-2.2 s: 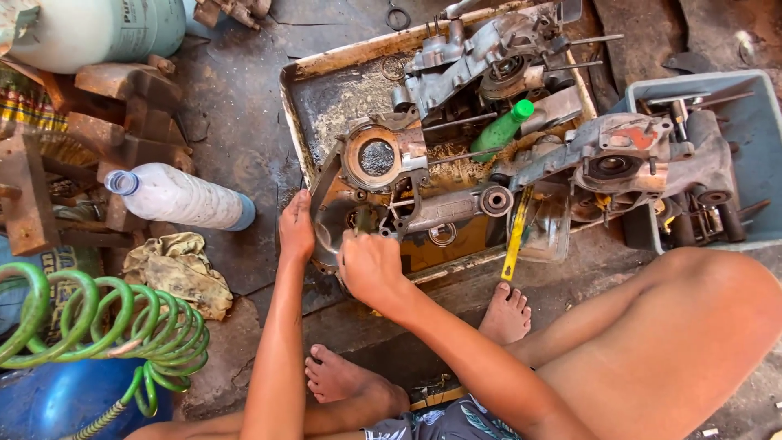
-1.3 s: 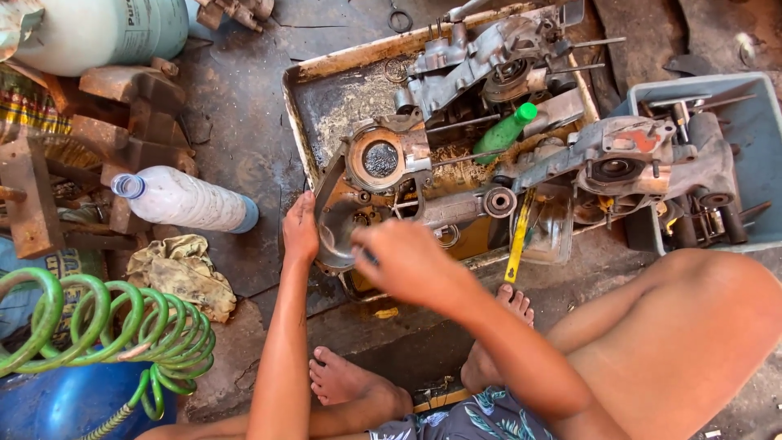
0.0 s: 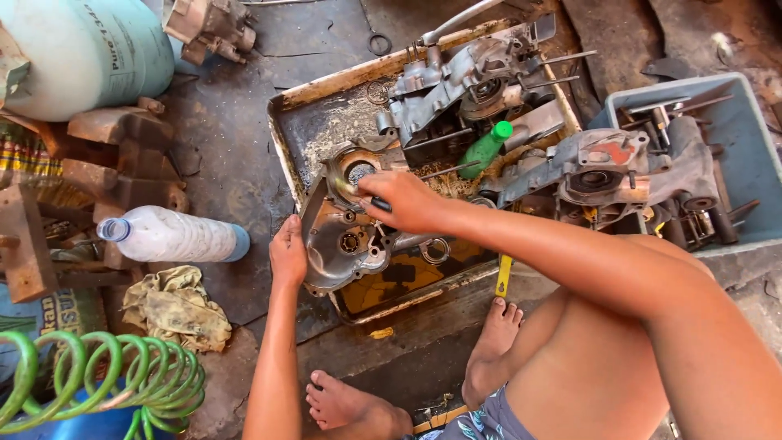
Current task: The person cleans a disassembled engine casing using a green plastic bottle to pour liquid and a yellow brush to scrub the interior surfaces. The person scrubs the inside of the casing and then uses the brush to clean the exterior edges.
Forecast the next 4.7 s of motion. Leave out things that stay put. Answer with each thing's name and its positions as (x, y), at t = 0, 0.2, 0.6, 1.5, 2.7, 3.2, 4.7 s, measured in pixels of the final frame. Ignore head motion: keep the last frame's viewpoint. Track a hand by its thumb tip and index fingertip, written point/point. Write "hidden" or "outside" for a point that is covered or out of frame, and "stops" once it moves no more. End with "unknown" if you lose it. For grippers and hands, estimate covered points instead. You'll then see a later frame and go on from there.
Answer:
small black-tipped paintbrush: (370, 196) (380, 166) (382, 171) (399, 175) (430, 162) (428, 164) (431, 158)
left hand: (293, 217)/(299, 216) (294, 218)/(301, 216) (292, 219)/(301, 218) (296, 225)/(307, 237) (295, 225)/(303, 227) stops
right hand: (363, 205)/(360, 197) (369, 174)/(370, 171) (375, 172)/(373, 176) (393, 175)/(395, 180) (433, 175)/(433, 175) (425, 167)/(420, 177) (442, 165)/(449, 165)

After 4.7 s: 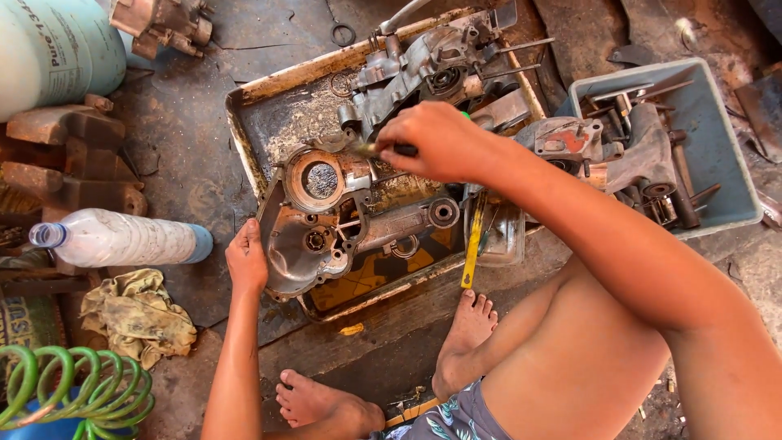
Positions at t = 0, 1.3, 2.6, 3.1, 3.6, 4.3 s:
small black-tipped paintbrush: (381, 149) (428, 147) (417, 158) (451, 166) (515, 216) (499, 220)
right hand: (393, 156)/(401, 156) (419, 154)/(424, 155) (417, 171)/(418, 170) (451, 184)/(443, 166) (517, 254)/(510, 228) (482, 259)/(481, 238)

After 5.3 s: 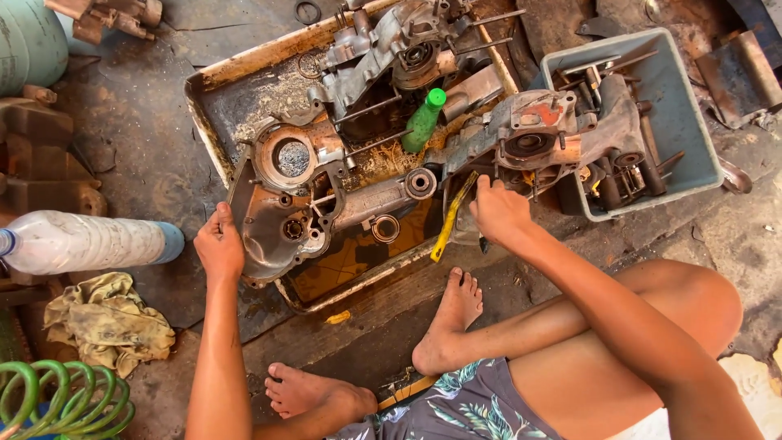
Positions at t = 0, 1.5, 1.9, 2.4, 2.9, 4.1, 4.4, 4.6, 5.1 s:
left hand: (220, 205)/(235, 209) (219, 210)/(240, 221) (215, 210)/(240, 228) stops
right hand: (474, 205)/(484, 184) (308, 238)/(299, 233) (303, 231)/(304, 230) (307, 233)/(315, 237) (306, 236)/(312, 237) (299, 229)/(304, 232) stops

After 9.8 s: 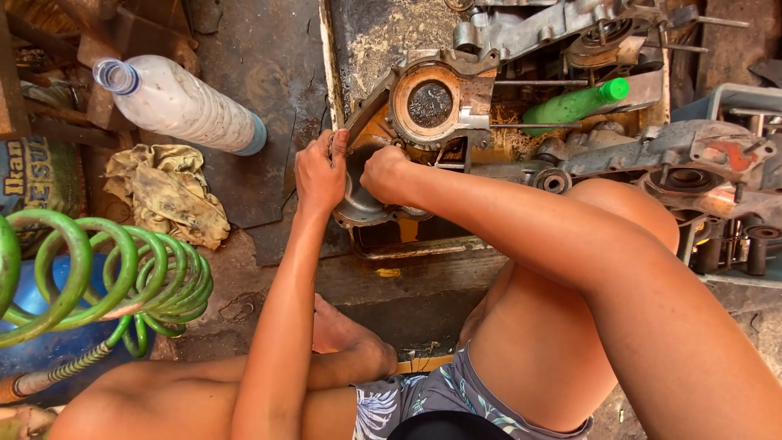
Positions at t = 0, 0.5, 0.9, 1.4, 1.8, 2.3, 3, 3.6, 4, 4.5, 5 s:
grey metal engine casing half: (426, 142) (426, 142) (424, 141) (427, 140) (424, 136) (426, 140) (426, 138) (423, 135) (426, 134) (416, 152) (408, 149)
left hand: (345, 130)/(340, 152) (342, 131)/(341, 151) (342, 127)/(343, 151) (344, 125)/(341, 151) (341, 124)/(341, 150) (344, 125)/(343, 149) (342, 127)/(342, 153) (342, 125)/(339, 155) (342, 125)/(337, 154) (336, 121)/(336, 138) (334, 121)/(330, 129)
right hand: (380, 181)/(387, 184) (385, 178)/(396, 183) (385, 175)/(399, 183) (388, 181)/(398, 189) (392, 176)/(401, 184) (393, 182)/(403, 191) (386, 169)/(395, 177) (389, 169)/(396, 174) (394, 182)/(399, 184) (576, 212)/(568, 226) (599, 246)/(600, 234)

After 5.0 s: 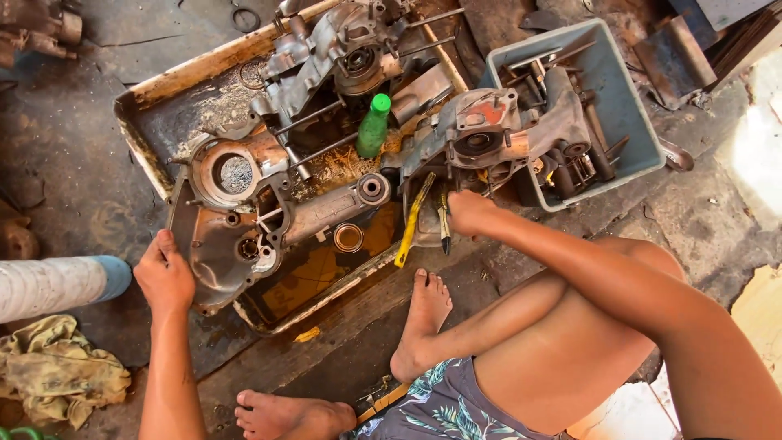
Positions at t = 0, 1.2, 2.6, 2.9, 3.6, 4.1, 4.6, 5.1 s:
yellow wire brush: (413, 220) (419, 207) (346, 232) (308, 220) (307, 234) (305, 233) (305, 240) (300, 233)
left hand: (163, 230)/(175, 235) (165, 233)/(185, 250) (163, 236)/(181, 255) (166, 236)/(184, 255) (168, 241)/(183, 259) stops
right hand: (457, 221)/(456, 210) (423, 227)/(412, 208) (356, 268)/(361, 251) (323, 248)/(321, 239) (320, 269)/(318, 256) (319, 271)/(319, 264) (316, 281)/(318, 262) (312, 281)/(314, 260)

